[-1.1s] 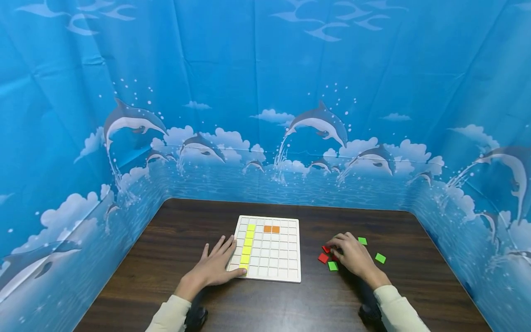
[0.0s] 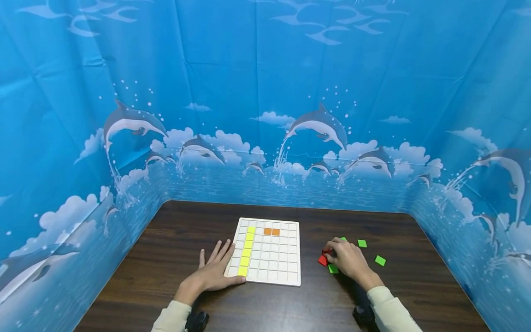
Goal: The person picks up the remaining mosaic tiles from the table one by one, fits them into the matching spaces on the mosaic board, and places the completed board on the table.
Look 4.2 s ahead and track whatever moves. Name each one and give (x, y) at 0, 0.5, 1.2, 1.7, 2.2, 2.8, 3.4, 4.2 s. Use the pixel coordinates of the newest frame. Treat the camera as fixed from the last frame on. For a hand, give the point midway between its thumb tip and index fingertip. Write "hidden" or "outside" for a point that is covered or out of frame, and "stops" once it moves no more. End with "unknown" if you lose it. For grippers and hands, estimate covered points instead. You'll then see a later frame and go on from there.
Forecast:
red quarter-circle tile: (326, 252) (313, 247) (295, 234) (288, 231) stops
right hand: (319, 255) (306, 247) (287, 236) (280, 234) (276, 235) (278, 235) (297, 236) (330, 248)

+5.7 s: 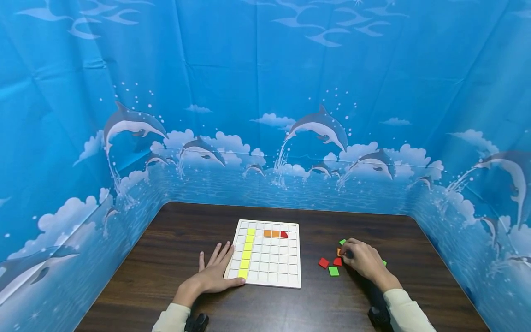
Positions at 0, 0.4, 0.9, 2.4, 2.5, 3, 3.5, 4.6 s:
orange square tile: (340, 252) (333, 250) (310, 245) (284, 242) stops
right hand: (336, 258) (328, 255) (304, 250) (276, 245) (277, 246) (277, 245) (278, 246) (311, 250)

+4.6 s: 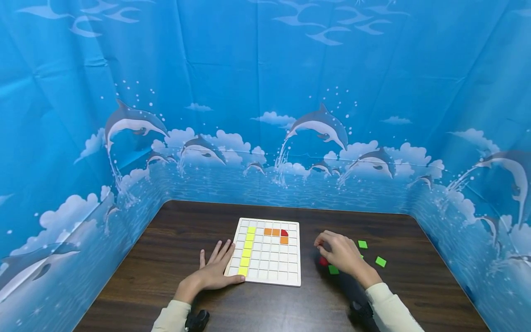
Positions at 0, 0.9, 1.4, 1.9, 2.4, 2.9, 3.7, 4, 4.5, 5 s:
red quarter-circle tile: (353, 263) (353, 263) (353, 264) (352, 266) (351, 266) (347, 266) (330, 254) (320, 253) (308, 249) (299, 244)
right hand: (311, 248) (347, 260) (349, 267) (347, 271) (345, 271) (343, 269) (325, 259) (316, 256) (303, 253) (293, 248)

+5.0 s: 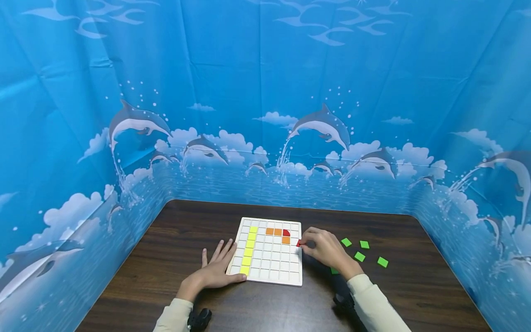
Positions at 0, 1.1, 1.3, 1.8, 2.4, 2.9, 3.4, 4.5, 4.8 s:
red quarter-circle tile: (300, 243) (286, 246) stops
right hand: (295, 248) (280, 250) (280, 250) (278, 250) (280, 251) (281, 252) (293, 250) (319, 261) (318, 264)

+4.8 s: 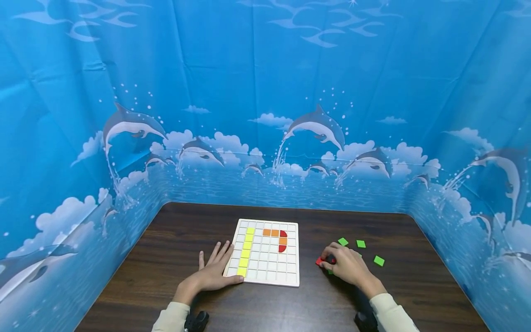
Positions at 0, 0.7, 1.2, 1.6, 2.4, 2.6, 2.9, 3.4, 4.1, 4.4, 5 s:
red square tile: (320, 262) (321, 262) (321, 261) (317, 261) (305, 255) (301, 253) (296, 251) (289, 248) (281, 248) (278, 248) (274, 247)
right hand: (315, 264) (317, 265) (317, 265) (313, 263) (300, 260) (297, 258) (292, 256) (284, 254) (276, 252) (273, 251) (269, 251)

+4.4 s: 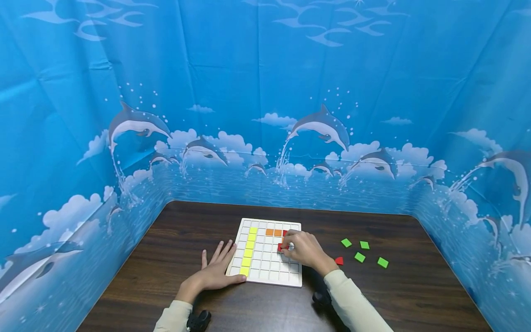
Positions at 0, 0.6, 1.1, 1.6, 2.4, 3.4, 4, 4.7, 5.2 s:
right hand: (276, 251) (271, 251) (270, 252) (272, 251) (282, 252) (317, 255) (334, 260) (335, 265) (335, 266)

